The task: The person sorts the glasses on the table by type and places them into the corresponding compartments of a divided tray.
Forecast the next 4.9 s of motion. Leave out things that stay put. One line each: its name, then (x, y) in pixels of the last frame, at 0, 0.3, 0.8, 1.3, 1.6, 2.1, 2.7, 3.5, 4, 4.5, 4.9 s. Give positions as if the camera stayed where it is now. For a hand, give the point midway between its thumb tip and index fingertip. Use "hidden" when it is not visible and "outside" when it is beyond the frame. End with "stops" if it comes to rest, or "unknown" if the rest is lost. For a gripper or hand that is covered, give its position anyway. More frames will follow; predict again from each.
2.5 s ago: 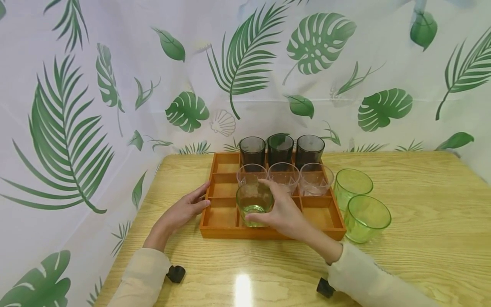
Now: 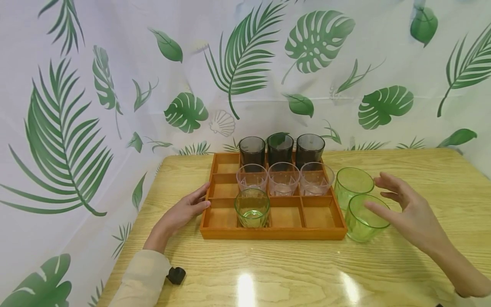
green glass: (367, 217) (367, 217) (368, 218) (368, 217) (370, 216) (382, 199) (371, 199) (333, 198) (302, 199) (291, 198) (290, 203)
right hand: (370, 185) (370, 192) (365, 201) (363, 203) (365, 201) (378, 185) (366, 185) (329, 184) (300, 187) (290, 187) (290, 193)

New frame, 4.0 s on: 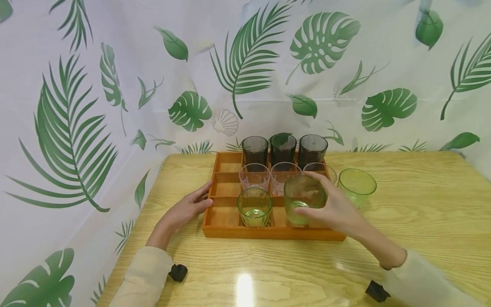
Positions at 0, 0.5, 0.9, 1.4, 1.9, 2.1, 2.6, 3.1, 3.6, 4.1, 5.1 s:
green glass: (304, 200) (293, 198) (292, 203) (291, 207) stops
right hand: (303, 187) (293, 187) (293, 193) (293, 200) (296, 196) (304, 192) (335, 189) (362, 191) (384, 193) (379, 191) (354, 178)

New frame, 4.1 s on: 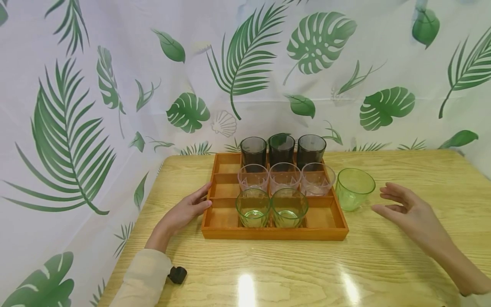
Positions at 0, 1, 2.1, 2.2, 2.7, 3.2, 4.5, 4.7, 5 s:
green glass: (354, 189) (354, 188) (369, 187) (374, 187) (389, 188) (382, 191) (334, 198) (329, 200) (330, 200)
right hand: (377, 190) (353, 177) (368, 175) (372, 175) (387, 174) (380, 178) (333, 185) (329, 187) (329, 188)

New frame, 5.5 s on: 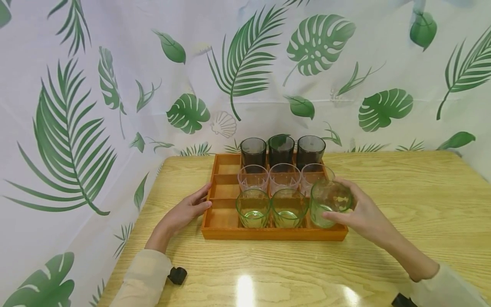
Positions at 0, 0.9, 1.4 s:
right hand: (329, 191) (327, 196) (356, 175)

